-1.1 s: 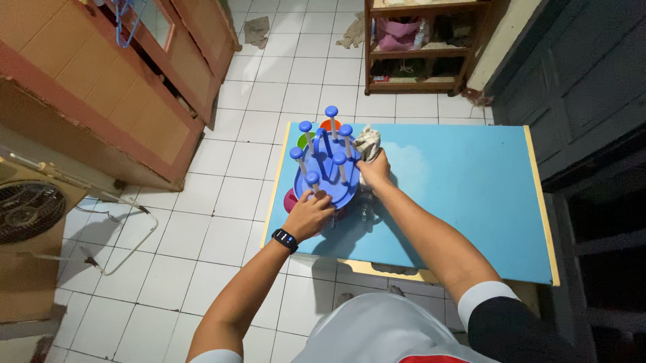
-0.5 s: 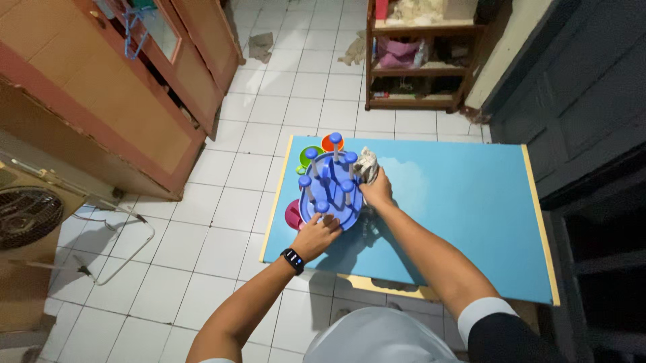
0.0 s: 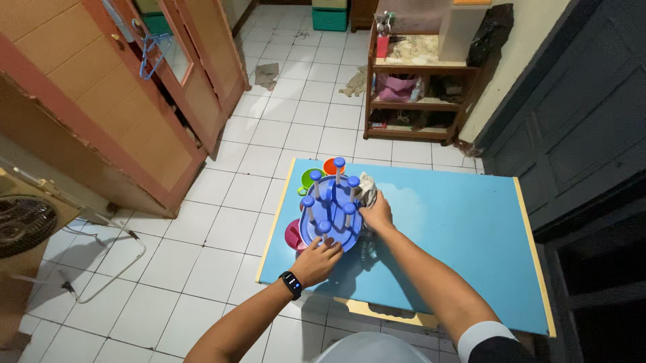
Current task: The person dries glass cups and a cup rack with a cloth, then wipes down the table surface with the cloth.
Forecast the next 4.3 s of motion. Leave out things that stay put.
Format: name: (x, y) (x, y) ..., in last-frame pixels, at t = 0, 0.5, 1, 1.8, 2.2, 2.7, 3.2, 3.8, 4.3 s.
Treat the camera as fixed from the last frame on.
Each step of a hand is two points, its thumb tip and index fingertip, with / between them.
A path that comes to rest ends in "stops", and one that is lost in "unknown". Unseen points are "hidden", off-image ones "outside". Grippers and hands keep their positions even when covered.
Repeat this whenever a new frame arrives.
off-white cloth: (366, 190) (369, 190) (435, 231) (425, 239) (417, 234) (431, 203) (480, 204) (472, 218) (443, 238)
left hand: (330, 266)/(340, 250) (340, 268)/(346, 256) (381, 248)/(379, 228) (485, 203)/(498, 199) (491, 182)/(502, 176) (455, 230)/(446, 221) (446, 242)/(435, 236) (448, 246)/(438, 238) (455, 254)/(447, 246)
right hand: (360, 209)/(373, 193) (363, 207)/(376, 193) (430, 246)/(441, 226) (431, 246)/(424, 234) (422, 240)/(411, 227) (435, 221)/(431, 215) (463, 224)/(459, 216) (463, 235)/(463, 223) (449, 260)/(448, 245)

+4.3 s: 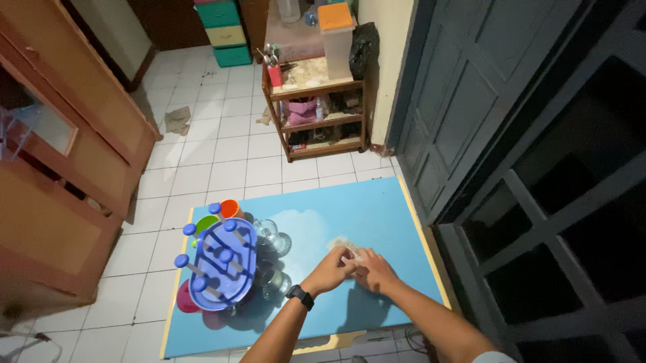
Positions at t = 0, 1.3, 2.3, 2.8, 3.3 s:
off-white cloth: (344, 250) (329, 260) (353, 229) (331, 268) (331, 230)
left hand: (356, 263)/(351, 256) (344, 279)/(344, 269) (350, 263)/(349, 253) (337, 238)/(333, 228) (318, 333)/(334, 320)
right hand: (366, 266)/(362, 251) (352, 280)/(350, 264) (352, 251)/(350, 238) (345, 259)/(339, 249) (415, 159)/(424, 124)

